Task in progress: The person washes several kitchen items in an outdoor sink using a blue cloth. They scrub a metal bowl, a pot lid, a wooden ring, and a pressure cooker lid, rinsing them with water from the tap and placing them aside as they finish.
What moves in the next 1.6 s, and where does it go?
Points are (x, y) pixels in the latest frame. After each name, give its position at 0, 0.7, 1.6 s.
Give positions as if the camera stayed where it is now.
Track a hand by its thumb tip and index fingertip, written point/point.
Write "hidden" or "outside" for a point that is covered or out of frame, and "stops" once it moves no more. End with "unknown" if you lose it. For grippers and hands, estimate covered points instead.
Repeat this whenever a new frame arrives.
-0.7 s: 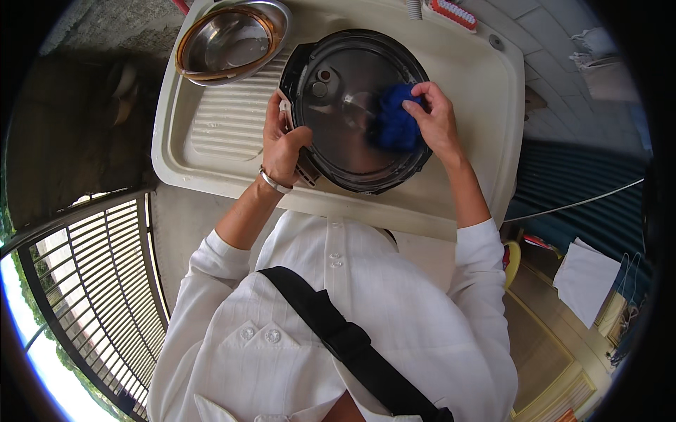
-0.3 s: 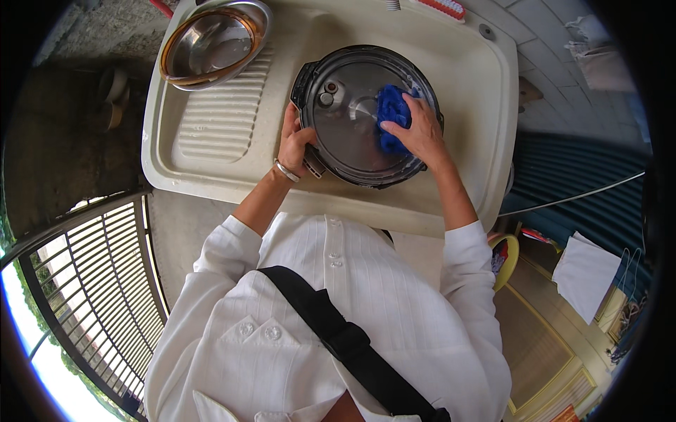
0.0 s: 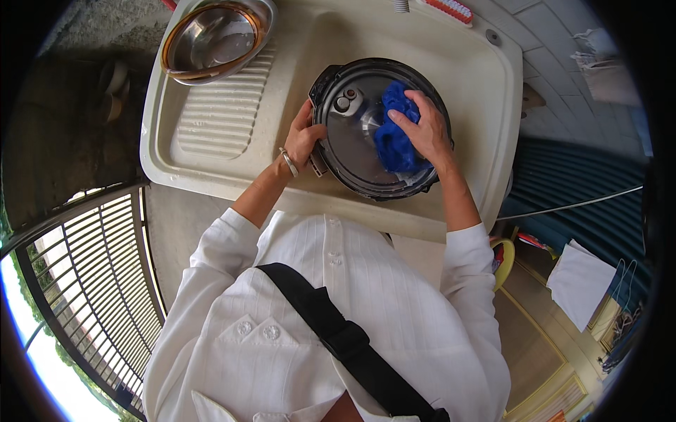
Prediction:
black-rimmed pressure cooker lid: (380, 129) (389, 131) (393, 120)
blue cloth: (398, 129) (372, 147) (370, 119)
left hand: (324, 131)/(327, 98) (330, 136)/(324, 105) (339, 150)/(337, 144)
right hand: (393, 117)/(406, 92) (376, 146)/(393, 131) (363, 141)/(365, 147)

